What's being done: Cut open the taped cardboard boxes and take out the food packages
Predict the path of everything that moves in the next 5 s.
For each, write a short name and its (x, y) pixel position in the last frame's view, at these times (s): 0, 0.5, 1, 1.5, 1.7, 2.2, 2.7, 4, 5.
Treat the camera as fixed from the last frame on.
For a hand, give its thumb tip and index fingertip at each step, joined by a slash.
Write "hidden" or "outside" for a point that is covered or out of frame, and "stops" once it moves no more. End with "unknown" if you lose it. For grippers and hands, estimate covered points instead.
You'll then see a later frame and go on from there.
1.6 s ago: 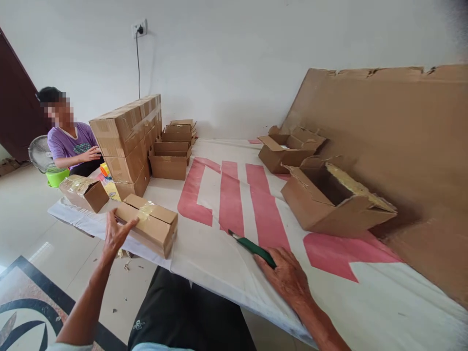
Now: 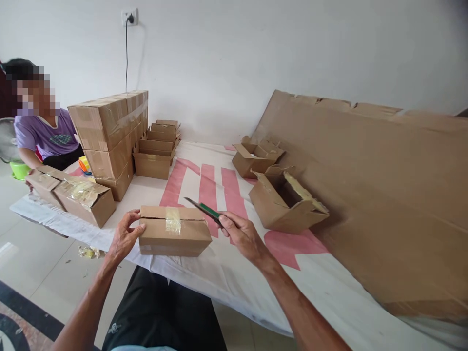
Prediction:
small cardboard box with a short tape strip: (174, 231) (174, 231) (174, 230) (175, 231) (175, 231) (176, 231) (176, 230) (187, 233) (187, 231)
green utility knife: (208, 212) (177, 209) (170, 206) (170, 204) (170, 204) (172, 204) (186, 203) (226, 217) (268, 221)
left hand: (144, 223)/(141, 221) (146, 225)/(143, 220) (150, 228)/(146, 220) (151, 230)/(147, 223) (153, 231)/(147, 225) (156, 229)/(151, 223) (155, 226)/(152, 219) (161, 225)/(157, 223) (168, 225)/(163, 215)
right hand: (218, 215)/(213, 223) (187, 209)/(192, 221) (184, 205)/(191, 215) (181, 203)/(197, 211) (179, 203)/(194, 213) (180, 204)/(197, 210) (188, 204)/(207, 208) (215, 215)/(221, 226) (253, 217)/(277, 237)

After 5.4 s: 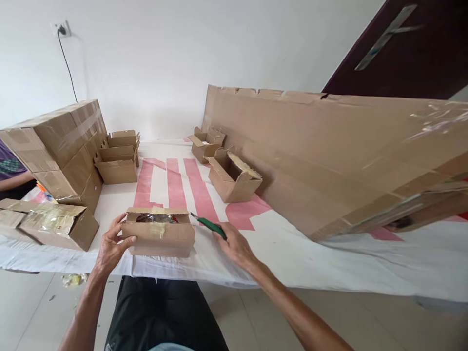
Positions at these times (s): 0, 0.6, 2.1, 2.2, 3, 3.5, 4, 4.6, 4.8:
green utility knife: (211, 225) (217, 237) stops
red and clear rice cracker package: (155, 218) (155, 218) (155, 218) (155, 218) (155, 218) (155, 218) (155, 218) (155, 218) (146, 231)
left hand: (137, 236)/(135, 228) (124, 241)/(126, 241) (141, 248)/(137, 207) (142, 249)/(137, 206) (142, 247)/(138, 209) (129, 231)/(129, 208) (118, 236)/(119, 226) (140, 249)/(129, 209) (140, 249)/(128, 210)
right hand: (215, 231)/(213, 229) (185, 224)/(179, 215) (166, 262)/(160, 266) (165, 262)/(159, 263) (164, 252)/(159, 241) (181, 224)/(177, 219) (181, 225)/(177, 218) (171, 223)/(173, 220) (170, 221)/(173, 221)

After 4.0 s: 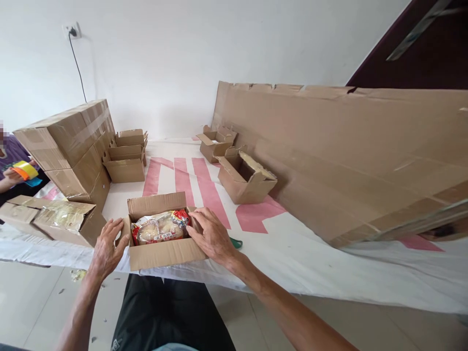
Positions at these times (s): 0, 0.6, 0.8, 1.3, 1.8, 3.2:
red and clear rice cracker package: (160, 228) (160, 228) (155, 230) (145, 231) (163, 199) (157, 179)
left hand: (125, 233)/(126, 224) (147, 247)/(137, 207) stops
right hand: (190, 225)/(186, 218) (178, 222)/(181, 219) (177, 220)/(181, 221) (170, 214)/(176, 217) (195, 168)/(201, 175) (159, 141)/(166, 130)

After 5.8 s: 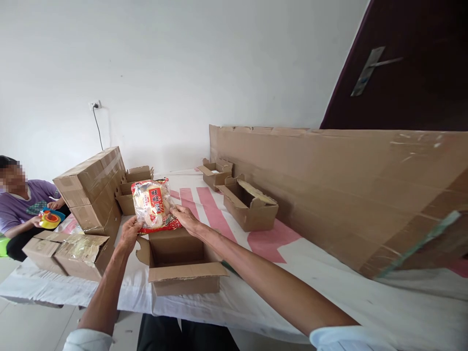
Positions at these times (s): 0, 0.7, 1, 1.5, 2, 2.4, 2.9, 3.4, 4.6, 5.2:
green utility knife: (228, 266) (228, 266) (228, 266) (228, 266) (228, 266) (228, 266) (228, 266) (228, 266) (239, 250) (237, 247)
red and clear rice cracker package: (154, 205) (154, 198) (155, 200) (154, 201) (177, 181) (182, 191) (167, 216) (160, 219) (142, 205) (140, 203)
left hand: (146, 221)/(145, 218) (144, 216)/(143, 211) (145, 218)/(144, 213) (145, 220)/(145, 214) (156, 229)/(155, 216) (155, 231)/(151, 215) (155, 217)/(159, 207) (145, 215)/(148, 212) (133, 202)/(132, 197) (143, 212)/(139, 200)

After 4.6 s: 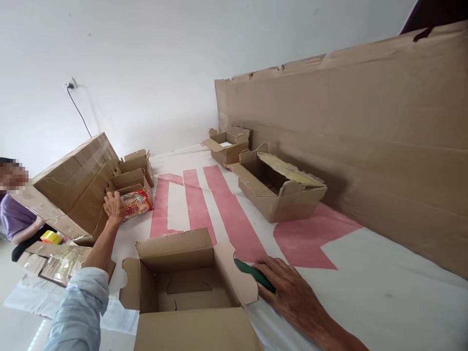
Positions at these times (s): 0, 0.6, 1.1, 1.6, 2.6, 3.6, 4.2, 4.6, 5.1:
small cardboard box with a short tape strip: (189, 292) (189, 292) (189, 292) (189, 292) (194, 290) (176, 272) (154, 244) (137, 216) (129, 201)
green utility knife: (255, 275) (254, 270) (254, 266) (254, 270) hidden (247, 291) (245, 281) (250, 276) (251, 270)
red and clear rice cracker package: (134, 204) (133, 200) (136, 190) (136, 191) (146, 192) stops
left hand: (122, 202)/(121, 197) (138, 210)/(132, 197) (142, 198)/(136, 188) (143, 203)/(139, 195) (177, 325)/(162, 272) (164, 309)/(164, 294) (156, 278)/(159, 259) (132, 228)/(137, 225) (122, 213)/(124, 207)
right hand: (252, 276)/(249, 270) (256, 274)/(251, 267) (256, 274)/(253, 266) (264, 275)/(255, 269) unknown

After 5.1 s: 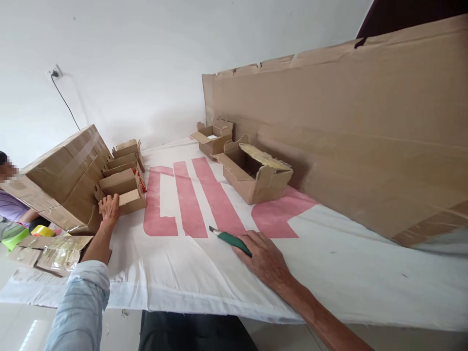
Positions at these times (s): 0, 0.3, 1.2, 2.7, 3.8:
green utility knife: (233, 241) (231, 242) (232, 244) (185, 244) (204, 245)
small cardboard box covered in shiny tape: (67, 256) (67, 256) (74, 264) (145, 263) (161, 277)
left hand: (116, 205)/(118, 199) (122, 210)/(115, 192) (67, 258)/(62, 257) (111, 277)/(117, 269) (136, 287)/(138, 272)
right hand: (235, 244)/(235, 242) (235, 245)/(236, 243) (236, 250)/(236, 247) (187, 250)/(184, 249) (206, 252)/(210, 260)

